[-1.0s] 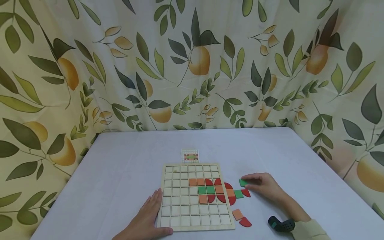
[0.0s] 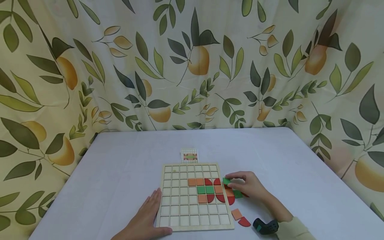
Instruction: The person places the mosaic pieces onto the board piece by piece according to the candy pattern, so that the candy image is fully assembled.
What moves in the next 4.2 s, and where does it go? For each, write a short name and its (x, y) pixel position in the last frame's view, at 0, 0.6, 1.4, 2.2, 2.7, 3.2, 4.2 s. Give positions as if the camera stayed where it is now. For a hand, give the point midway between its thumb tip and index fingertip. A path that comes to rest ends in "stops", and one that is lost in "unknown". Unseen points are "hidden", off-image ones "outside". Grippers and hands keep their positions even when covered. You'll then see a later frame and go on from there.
green square tile: (226, 181) (214, 182) (198, 185) (192, 188) stops
right hand: (233, 180) (220, 180) (203, 184) (197, 187) stops

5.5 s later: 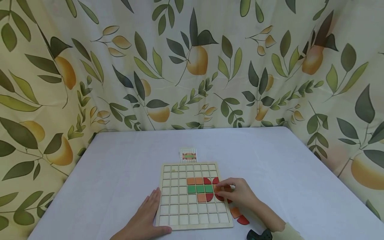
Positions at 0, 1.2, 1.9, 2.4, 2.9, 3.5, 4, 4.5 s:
orange square tile: (235, 213) (235, 213) (235, 213) (236, 209) (237, 209) (238, 209) (234, 207) (226, 206)
right hand: (222, 189) (237, 209) (237, 212) (238, 207) (242, 207) (242, 208) (240, 205) (232, 205)

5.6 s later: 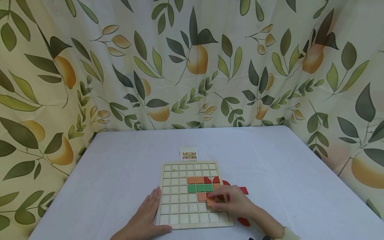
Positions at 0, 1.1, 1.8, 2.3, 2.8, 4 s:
orange square tile: (211, 202) (197, 195) (194, 197) stops
right hand: (216, 201) (202, 194) (199, 197) (198, 198) (197, 198) (229, 188)

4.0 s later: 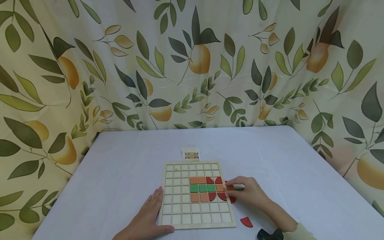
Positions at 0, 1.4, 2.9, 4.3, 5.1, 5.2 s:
red quarter-circle tile: hidden (247, 190) (245, 186) (230, 178) (208, 177) (206, 176)
right hand: (231, 189) (251, 190) (249, 183) (237, 177) (215, 175) (213, 175)

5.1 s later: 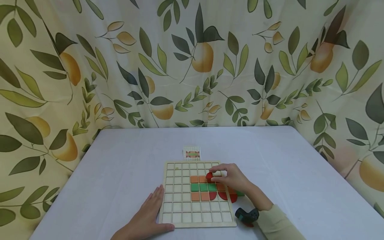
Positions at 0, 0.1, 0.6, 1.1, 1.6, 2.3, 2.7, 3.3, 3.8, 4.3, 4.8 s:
red quarter-circle tile: (209, 176) (208, 176) (197, 177) (190, 179) (187, 179) stops
right hand: (216, 174) (214, 174) (204, 175) (196, 177) (194, 178) (193, 179) (193, 179) (193, 179) (208, 178) (230, 179) (241, 182)

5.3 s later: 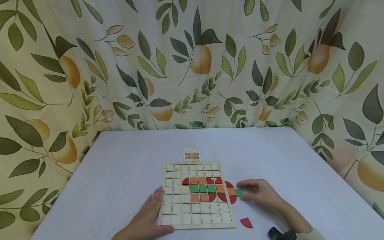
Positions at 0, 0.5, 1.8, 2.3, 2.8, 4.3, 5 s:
green square tile: (239, 193) (239, 193) (227, 190) (215, 188) (204, 185) (186, 189) (186, 189)
right hand: (244, 190) (245, 192) (233, 188) (222, 186) (210, 184) (192, 188) (192, 189)

